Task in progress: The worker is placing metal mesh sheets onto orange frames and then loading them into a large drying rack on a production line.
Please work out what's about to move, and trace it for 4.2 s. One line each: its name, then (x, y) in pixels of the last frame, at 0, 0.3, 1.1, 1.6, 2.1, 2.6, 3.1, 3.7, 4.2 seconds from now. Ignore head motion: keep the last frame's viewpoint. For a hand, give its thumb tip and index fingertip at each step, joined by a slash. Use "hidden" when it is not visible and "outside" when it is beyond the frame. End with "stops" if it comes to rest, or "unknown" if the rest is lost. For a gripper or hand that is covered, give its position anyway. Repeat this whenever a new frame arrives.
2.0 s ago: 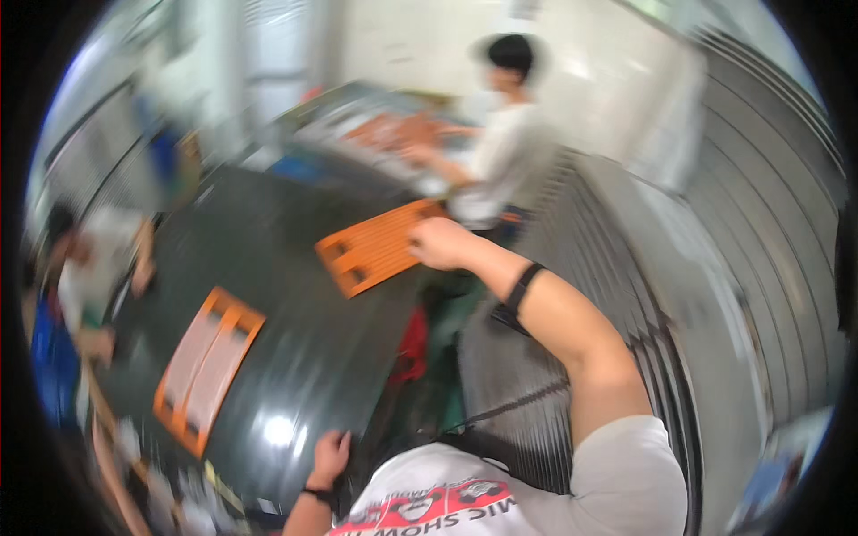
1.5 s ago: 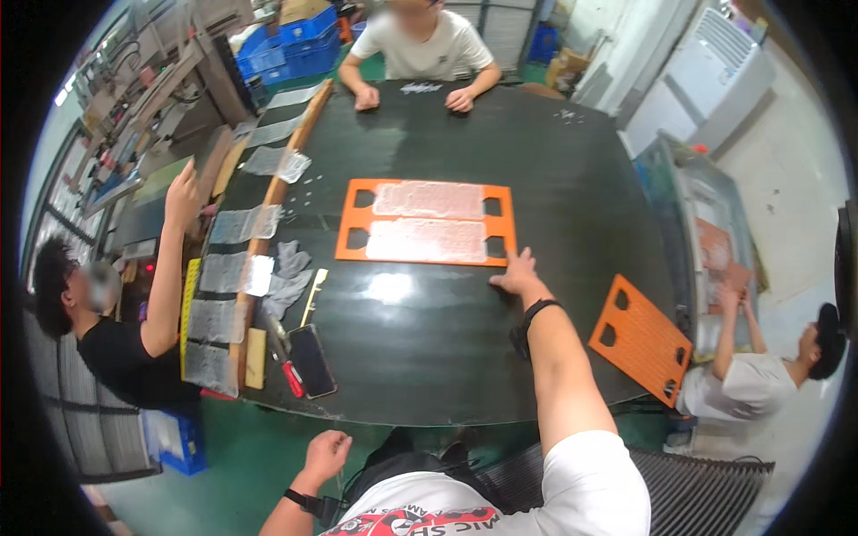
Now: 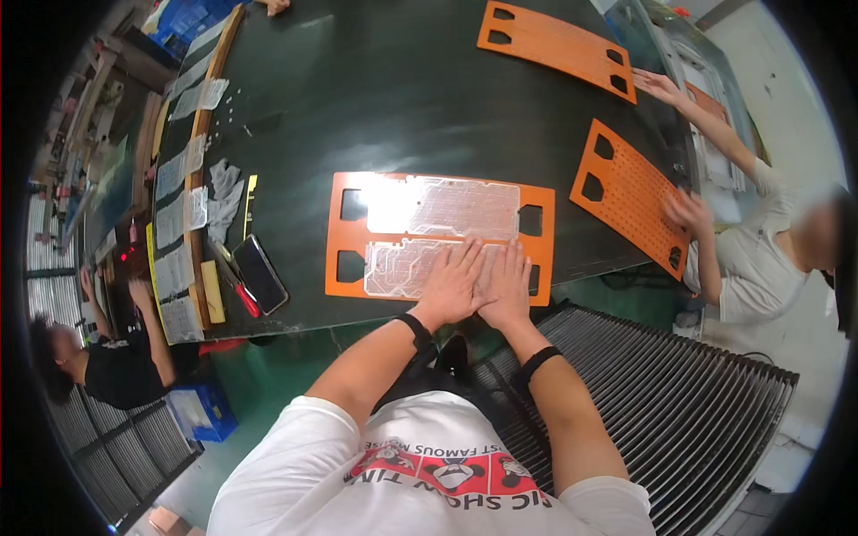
orange perforated frame: (440, 239) (440, 239) (440, 239) (448, 239) (443, 266) (465, 224) (460, 230) (474, 205) (590, 246)
silvery mesh sheet: (442, 208) (442, 208) (442, 208) (447, 208) (452, 237) hidden hidden hidden (479, 284)
silvery mesh sheet: (436, 271) (436, 271) (436, 271) (441, 271) (437, 300) hidden hidden hidden (469, 200)
left hand: (493, 298)/(481, 248) (415, 286)/(386, 241) (485, 238)/(467, 192) (384, 222)/(360, 186) (331, 246)/(351, 224) (349, 211)/(346, 214) (356, 201)/(347, 215) (326, 163)/(328, 186) (512, 269)/(538, 244)
right hand: (475, 283)/(505, 245) (480, 283)/(510, 246) (475, 225)/(509, 192) (524, 230)/(538, 203) (551, 301)/(544, 280) (573, 255)/(575, 258) (568, 251)/(564, 260) (610, 235)/(601, 243) (627, 289)/(612, 255)

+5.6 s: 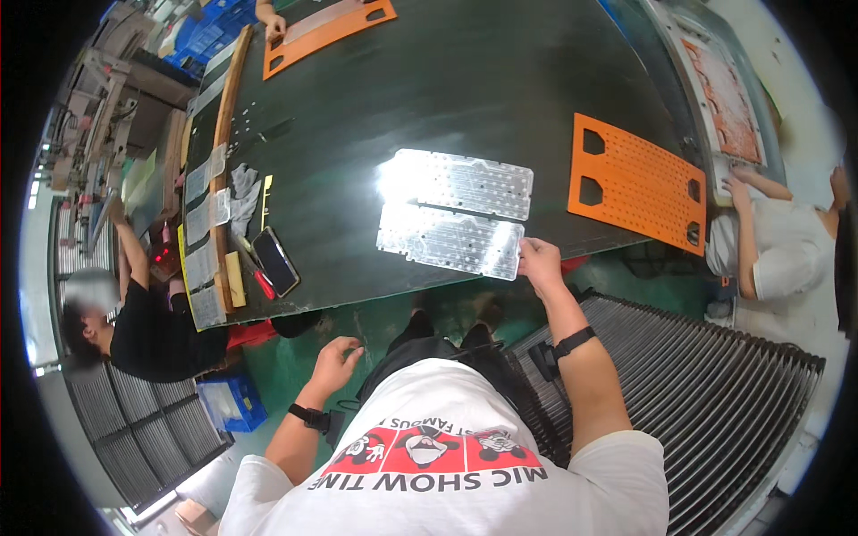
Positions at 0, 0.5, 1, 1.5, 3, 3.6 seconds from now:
silvery mesh sheet: (449, 241) (475, 253) (531, 272) hidden outside outside
left hand: (359, 351)/(356, 343) (361, 351)/(358, 343) (380, 275)/(380, 271) (418, 285)/(414, 274) (479, 368)/(488, 359) (402, 295)/(406, 288)
right hand: (520, 238)/(512, 244) (547, 258)/(539, 262) (578, 279)/(576, 272) unknown

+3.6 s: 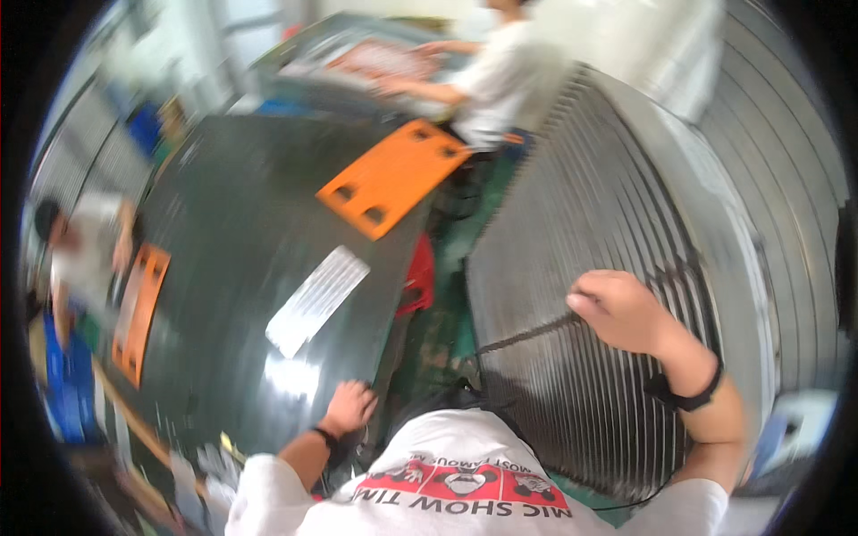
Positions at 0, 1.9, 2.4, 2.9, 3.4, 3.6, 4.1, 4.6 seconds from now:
orange perforated frame: (139, 314) (139, 314) (139, 314) (139, 314) (139, 314) (139, 314) (139, 314) (246, 369)
silvery mesh sheet: (318, 300) (356, 304) (491, 208) (731, 252) (725, 259) (717, 246) hidden hidden
silvery mesh sheet: hidden hidden hidden hidden hidden hidden (163, 340) (228, 362)
silvery mesh sheet: hidden hidden hidden hidden hidden hidden (197, 349) (276, 365)
left hand: (375, 403)/(371, 397) (345, 423)/(340, 433) (330, 413)/(323, 420) (336, 401)/(328, 402) (351, 376)/(342, 375) (346, 375)/(337, 373) (334, 411)/(330, 416) (371, 447)/(370, 451)
right hand: (575, 303)/(585, 301) (400, 266)/(401, 268) (538, 186)/(534, 178) (756, 302)/(753, 299) (745, 319)/(740, 313) (752, 253)/(751, 258) (380, 238)/(384, 229) (317, 313)/(291, 286)

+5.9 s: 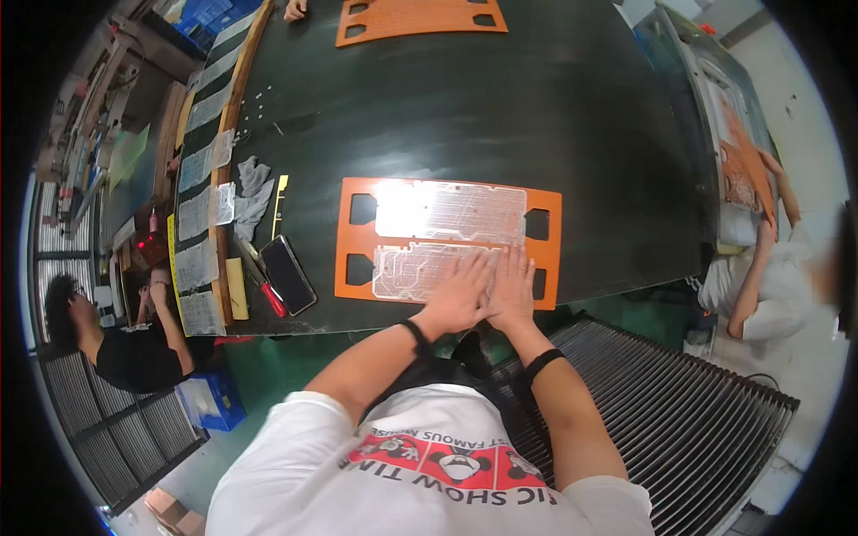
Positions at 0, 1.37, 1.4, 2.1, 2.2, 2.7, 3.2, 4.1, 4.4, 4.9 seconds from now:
orange perforated frame: (448, 243) (448, 243) (448, 243) (448, 269) (453, 275) (479, 245) (469, 240) (598, 283) (633, 243) (652, 232)
silvery mesh sheet: (450, 212) (450, 212) (450, 212) (456, 240) (462, 249) hidden hidden (466, 278) stops
silvery mesh sheet: (445, 275) (445, 275) (445, 275) (441, 302) (445, 310) hidden hidden (489, 216) stops
left hand: (495, 310)/(488, 263) (470, 227)/(448, 183) (462, 224)/(438, 181) (365, 250)/(359, 221) (357, 250)/(363, 225) (359, 244)/(361, 233) (371, 224)/(354, 240) (515, 277)/(519, 273) (460, 301)/(465, 280) (361, 348)/(358, 343)
right hand: (480, 285)/(509, 248) (484, 227)/(520, 195) (484, 227)/(521, 195) (554, 302)/(549, 282) (553, 311)/(551, 292) (579, 276)/(583, 265) (573, 256)/(570, 266) (658, 313)/(640, 276) (632, 269)/(628, 251) (567, 286)/(550, 303)

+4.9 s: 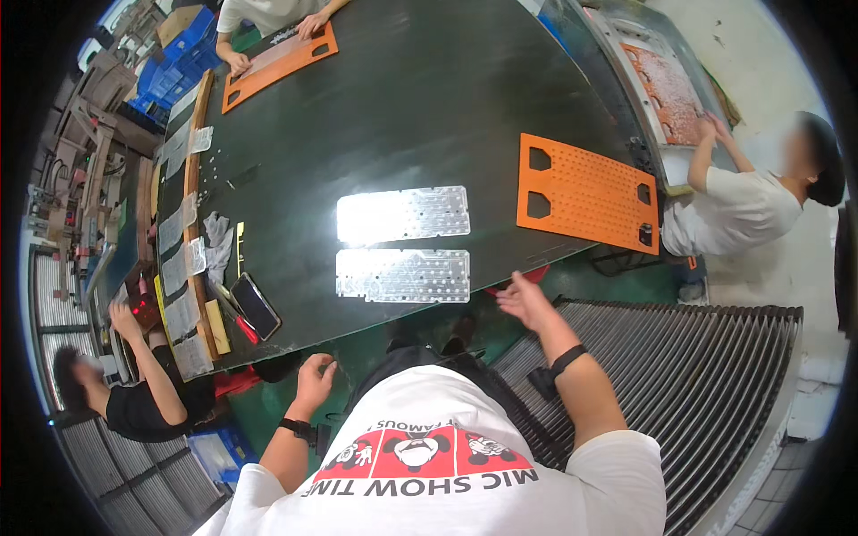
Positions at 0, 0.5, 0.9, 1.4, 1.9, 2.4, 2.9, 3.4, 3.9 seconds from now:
silvery mesh sheet: (402, 275) (401, 276) (411, 282) (505, 364) outside outside stops
left hand: (333, 366)/(330, 362) (332, 377)/(329, 375) (333, 360)/(332, 356) (356, 307)/(353, 303) (365, 300)/(361, 291) (364, 281)/(364, 267) (370, 300)/(376, 290) (363, 316)/(360, 310) (361, 304)/(352, 302)
right hand: (515, 270)/(505, 291) (473, 260)/(469, 264) (480, 275)/(479, 276) (538, 356)/(537, 358) unknown

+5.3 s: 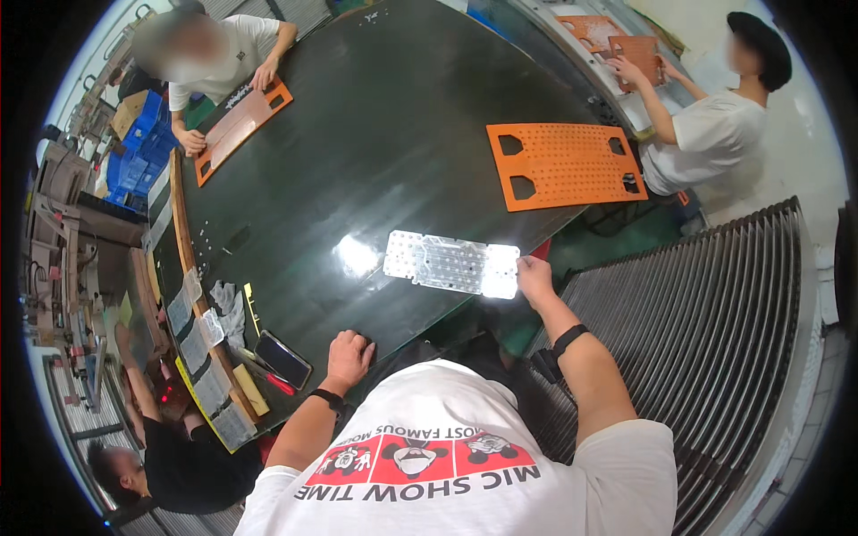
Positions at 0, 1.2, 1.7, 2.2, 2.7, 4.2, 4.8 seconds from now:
orange perforated frame: (243, 127) (243, 127) (243, 127) (243, 127) (331, 222) (398, 266) (398, 266)
silvery mesh sheet: (452, 264) (808, 317) hidden hidden hidden hidden hidden
silvery mesh sheet: hidden (292, 186) (292, 186) (292, 186) (328, 197) (386, 240) (386, 240)
silvery mesh sheet: hidden (313, 219) (313, 219) (313, 219) (341, 242) (403, 287) (403, 287)
left hand: (369, 347)/(361, 347) (364, 340)/(357, 322) (368, 339)/(359, 340) (374, 389)/(368, 392) (375, 340)/(359, 330) (423, 308)/(389, 276) (381, 279)/(347, 258)
right hand: (514, 257)/(507, 263) (802, 349)/(798, 354) (563, 154)/(569, 139) (407, 220)/(397, 183) (430, 240)/(435, 222) (458, 286)/(463, 242) (399, 263)/(396, 225)

